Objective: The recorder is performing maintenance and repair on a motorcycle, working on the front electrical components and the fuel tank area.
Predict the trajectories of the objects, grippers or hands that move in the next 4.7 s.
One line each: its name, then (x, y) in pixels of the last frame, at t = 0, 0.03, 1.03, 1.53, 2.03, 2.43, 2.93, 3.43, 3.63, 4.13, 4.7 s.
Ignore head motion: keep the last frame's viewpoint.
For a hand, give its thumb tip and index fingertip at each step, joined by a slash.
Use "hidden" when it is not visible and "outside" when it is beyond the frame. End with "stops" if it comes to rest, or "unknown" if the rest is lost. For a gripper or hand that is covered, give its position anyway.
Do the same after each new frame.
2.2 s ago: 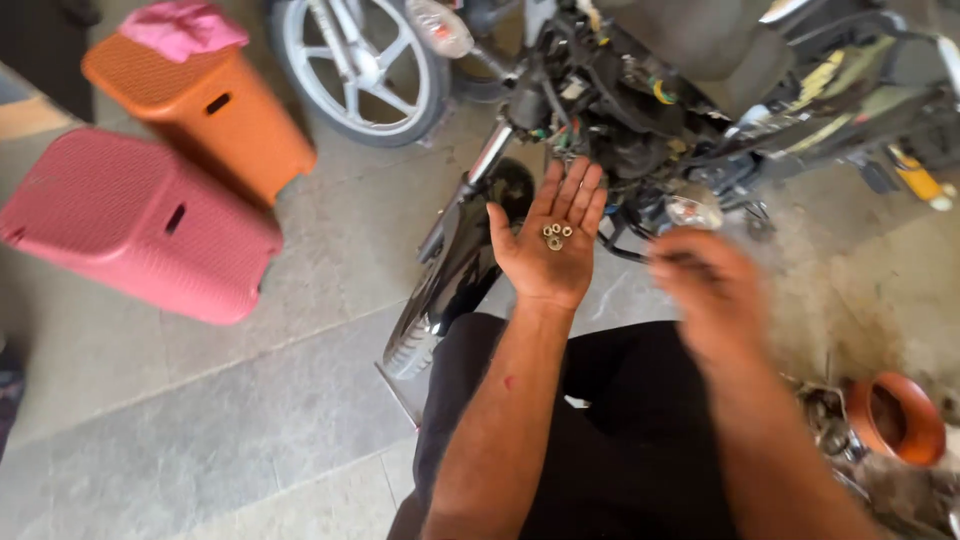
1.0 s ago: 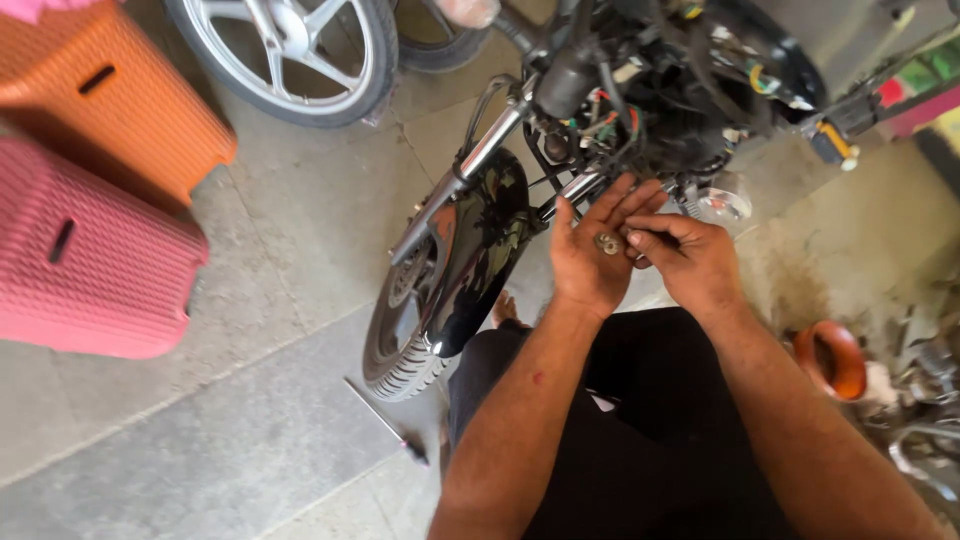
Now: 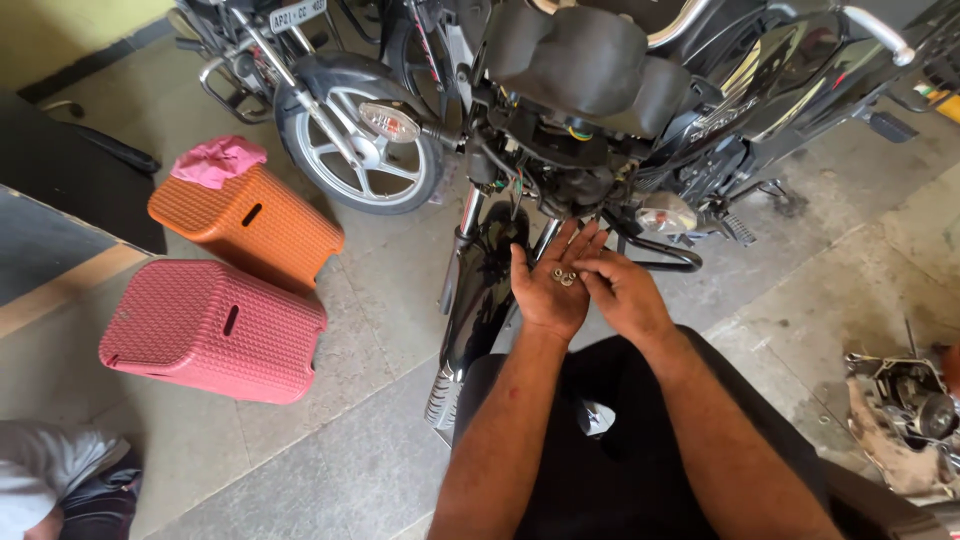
left hand: (509, 244)/(575, 220) (510, 244)/(576, 220) (460, 92)/(468, 127) unknown
right hand: (585, 277)/(579, 265) (585, 277)/(579, 264) (607, 223)/(602, 230) (571, 165)/(570, 160) (578, 158)/(579, 156) (574, 169)/(576, 158) (570, 169)/(572, 154) (577, 161)/(572, 155) (576, 161)/(571, 154) (574, 164)/(571, 157) (571, 168)/(568, 156)

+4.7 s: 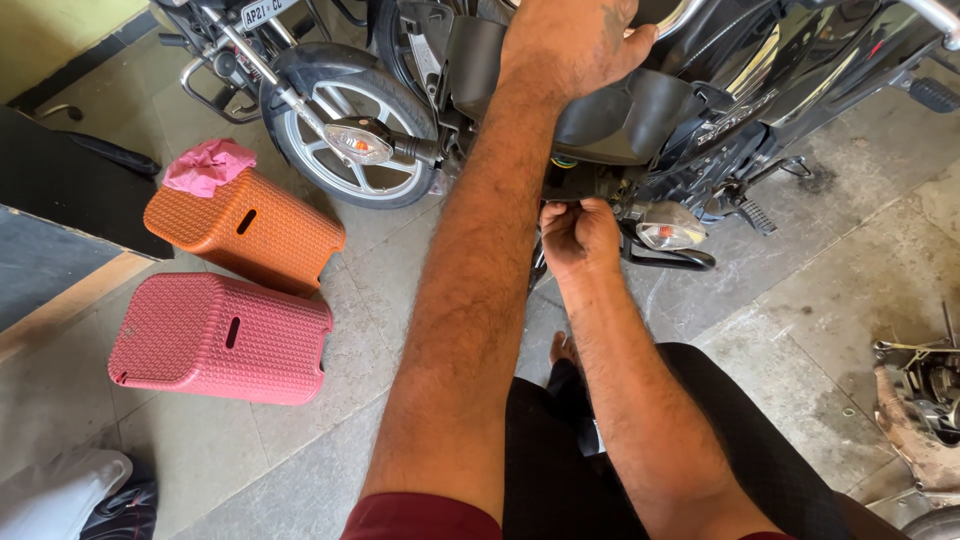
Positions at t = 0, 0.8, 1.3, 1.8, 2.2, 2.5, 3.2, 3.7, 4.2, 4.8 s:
left hand: (650, 33)/(620, 25) (648, 32)/(620, 25) (649, 32)/(618, 29) (649, 37)/(617, 35) (648, 40)/(616, 40) (647, 40)/(611, 39) stops
right hand: (579, 183)/(576, 169) (571, 182)/(571, 166) (576, 186)/(574, 168) (572, 184)/(570, 185) (569, 182)/(571, 176) (576, 196)/(571, 185) (573, 192)/(572, 206) (574, 202)/(570, 210) (576, 202)/(574, 210) (575, 197)/(573, 203)

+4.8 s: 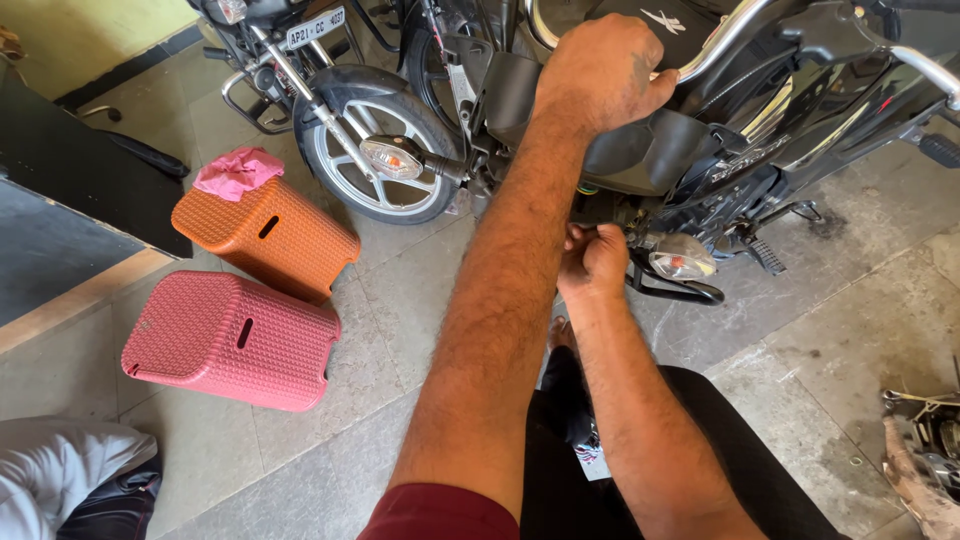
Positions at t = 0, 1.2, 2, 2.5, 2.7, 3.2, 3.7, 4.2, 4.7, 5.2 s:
small metal nuts and washers: hidden hidden hidden (510, 321) (505, 314) (514, 280) (523, 245) hidden hidden hidden
left hand: (670, 76)/(635, 78) (661, 81)/(636, 77) (641, 23)/(624, 25) (457, 296)/(501, 294) (449, 298)/(499, 290) (496, 283)/(529, 277) (524, 252)/(523, 245) (524, 175)/(537, 175) (529, 175)/(533, 176) (521, 172)/(527, 183)
right hand: (592, 218)/(590, 223) (589, 214)/(593, 220) (603, 232)/(602, 231) (610, 291)/(599, 284) (568, 297)/(565, 294) (520, 302)/(524, 294) (527, 246)/(526, 251) (519, 152)/(523, 132) (492, 52)/(552, 71) (494, 52)/(560, 74)

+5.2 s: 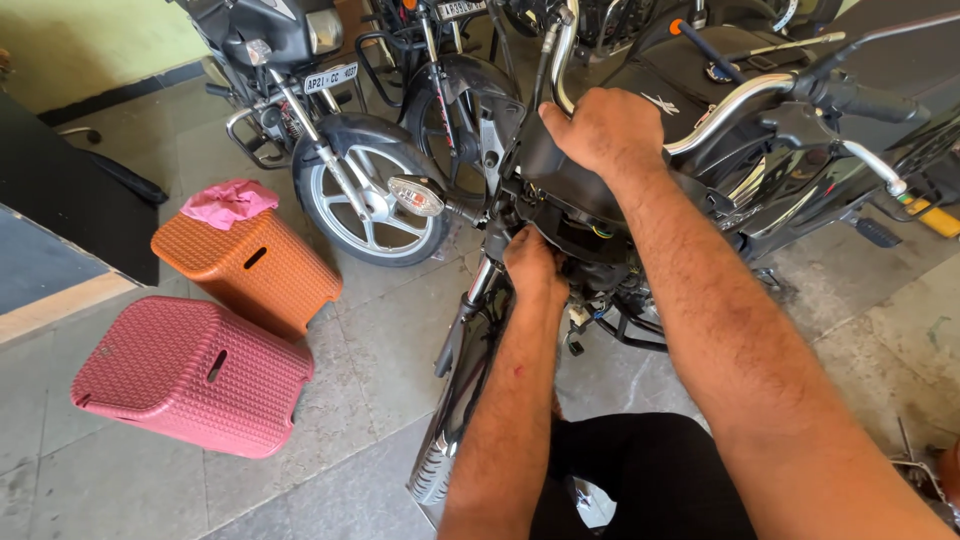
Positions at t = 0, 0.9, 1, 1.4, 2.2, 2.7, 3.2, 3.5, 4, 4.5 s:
left hand: (541, 216)/(546, 226) (537, 221)/(537, 225) (535, 223)/(536, 225) (544, 241)/(554, 212) (542, 218)/(551, 214) (523, 223)/(531, 225) (543, 220)/(548, 214) (535, 212)/(540, 206) (534, 210)/(542, 198) (528, 204)/(534, 199)
right hand: (543, 111)/(590, 136) (615, 352)/(611, 337) (615, 340)/(602, 327) (633, 296)/(615, 284) (597, 92)/(591, 92) (591, 100)/(596, 110) (607, 78)/(609, 82) (619, 96)/(612, 93) (620, 100)/(617, 102) (617, 114)/(612, 105)

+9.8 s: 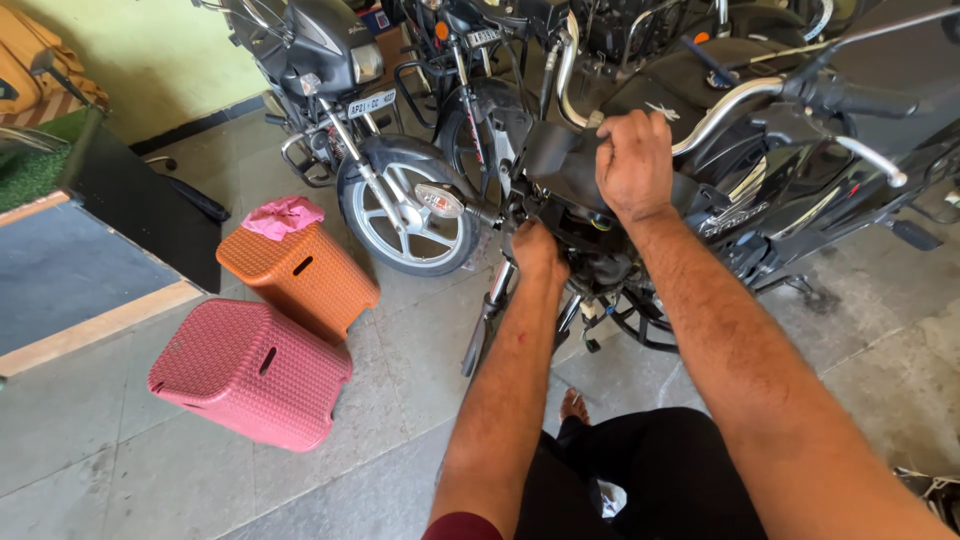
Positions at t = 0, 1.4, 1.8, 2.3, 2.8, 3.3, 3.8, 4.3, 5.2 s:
left hand: (546, 217)/(551, 219) (637, 168)/(594, 137) (635, 166)/(595, 142) (635, 166)/(602, 133) (645, 164)/(609, 134) (638, 169)/(601, 146) stops
right hand: (611, 142)/(605, 133) (577, 215)/(557, 204) (569, 214)/(550, 208) (570, 223)/(550, 214) (567, 220)/(543, 213) (572, 208)/(546, 203) stops

